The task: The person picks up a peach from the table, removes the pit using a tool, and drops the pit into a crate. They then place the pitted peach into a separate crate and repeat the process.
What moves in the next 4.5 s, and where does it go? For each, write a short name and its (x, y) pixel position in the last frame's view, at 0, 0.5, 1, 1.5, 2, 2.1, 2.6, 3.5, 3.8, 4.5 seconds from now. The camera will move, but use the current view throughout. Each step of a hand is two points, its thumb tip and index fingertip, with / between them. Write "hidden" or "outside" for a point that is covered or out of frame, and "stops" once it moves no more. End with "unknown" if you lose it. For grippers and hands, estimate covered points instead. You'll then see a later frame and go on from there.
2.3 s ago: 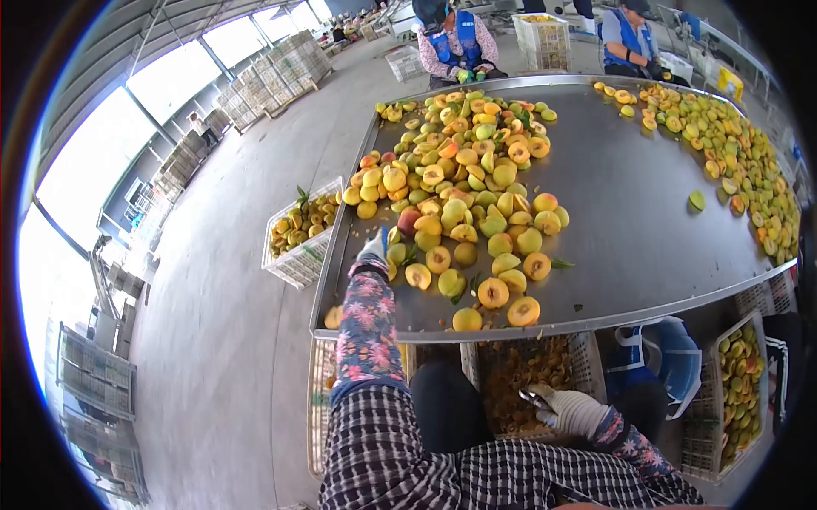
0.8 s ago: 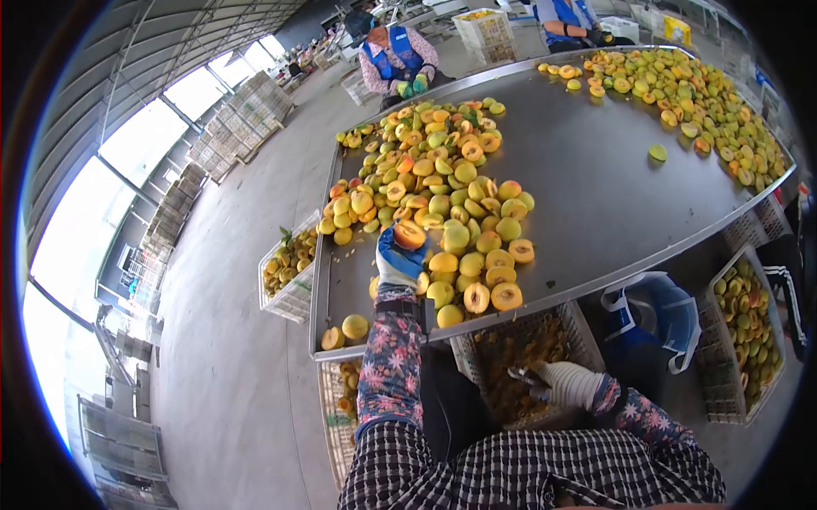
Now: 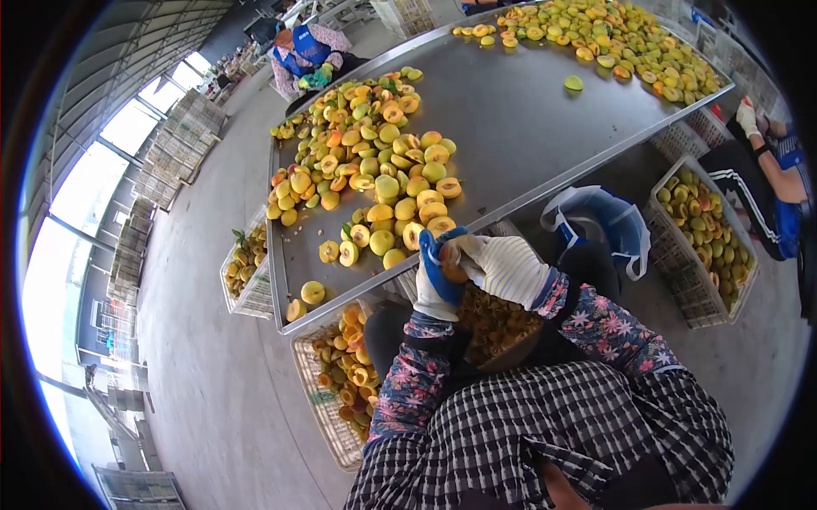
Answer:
metal pitting tool: (452, 255) (466, 254) (463, 263) (459, 253) (459, 264) (460, 266) (468, 272) (458, 267) (461, 271) (466, 278)
red-blushed peach half: (452, 261) (445, 255) (448, 261) (447, 247) (449, 255) (451, 257) (457, 259) (458, 255) (468, 257) (472, 263)
left hand: (423, 234)/(458, 229) (404, 234)/(445, 225) (409, 234)/(445, 233) (407, 236)/(436, 223) (414, 227)/(448, 232) (417, 226)/(453, 236) (423, 228)/(459, 235) (437, 235)/(447, 232) (443, 234)/(457, 235) (451, 241)/(459, 240)
right hand: (464, 265)/(461, 245) (479, 279)/(481, 259) (470, 278)/(473, 264) (460, 269)/(458, 267) (465, 277)/(466, 269) (464, 279)/(464, 272) (471, 286)/(470, 274) (457, 277)/(462, 284) (460, 283)/(464, 286) (472, 282)/(470, 303)

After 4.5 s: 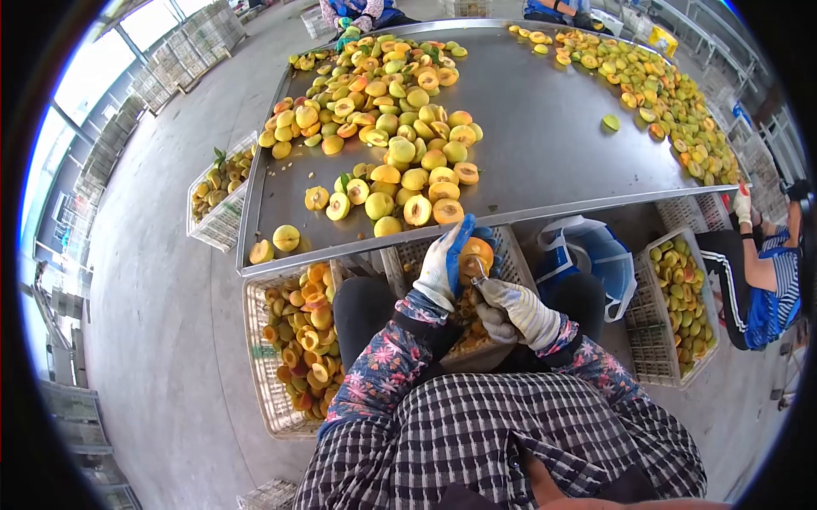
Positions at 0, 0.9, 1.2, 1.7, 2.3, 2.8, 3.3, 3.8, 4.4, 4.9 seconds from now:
metal pitting tool: (481, 274) (483, 285) (488, 286) (495, 257) (478, 238) (476, 244) (477, 251) (473, 251) (470, 248) (461, 249)
yellow peach half: (417, 210) (417, 210) (424, 210) (428, 193) (466, 227) (462, 228) (464, 242) (461, 239) (458, 234) (457, 233)
left hand: (466, 229)/(471, 230) (362, 220)/(350, 207) (427, 213)/(424, 193) (434, 191)/(430, 173) (471, 218)/(476, 207) (462, 223)/(462, 207) (446, 220)/(456, 214) (430, 211)/(459, 210) (426, 207)/(456, 209) (425, 214)/(453, 213)
right hand: (488, 280)/(477, 301) (490, 304)/(489, 283) (492, 304)/(493, 284) (499, 278)/(495, 262) (483, 254)/(493, 242) (478, 257)/(487, 247) (485, 268)/(491, 255) (479, 259)/(478, 265) (467, 263)/(463, 257) (459, 258)/(455, 265)

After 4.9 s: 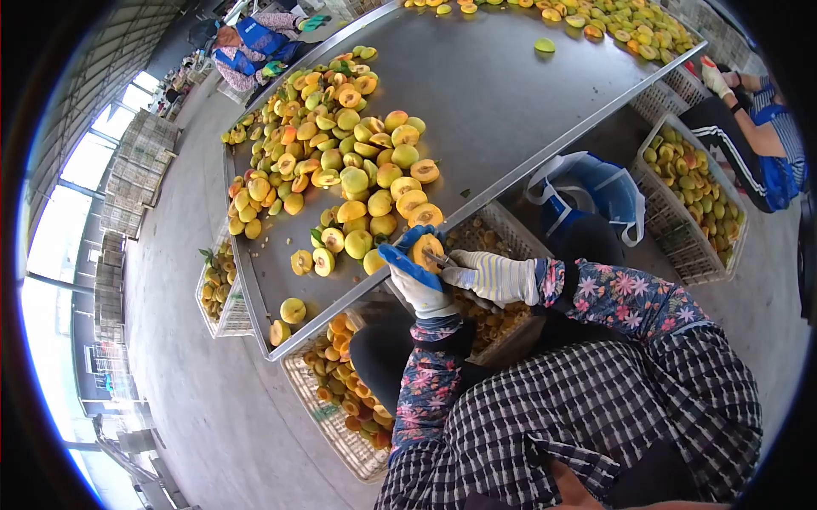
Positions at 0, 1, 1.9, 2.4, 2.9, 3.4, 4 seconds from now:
metal pitting tool: (443, 261) (448, 267) (470, 279) (485, 273) (498, 292) (488, 293) (460, 254)
yellow peach half: (428, 252) (438, 261) (466, 268) (460, 264) hidden hidden hidden
yellow-green peach half: (374, 261) (374, 261) (374, 261) (374, 261) (374, 261) (390, 258) (413, 254)
left hand: (387, 250)/(418, 230) (405, 230)/(436, 236) (455, 230)/(469, 239) (435, 221)/(451, 234) (294, 318)/(296, 317) (387, 250)/(339, 237) (381, 245)/(398, 226)
right hand: (443, 273)/(445, 277) (454, 286)/(450, 276) (473, 286)/(481, 302) (490, 292)/(494, 301) (514, 305)/(508, 284) (504, 306)/(501, 284) (476, 281)/(479, 261)

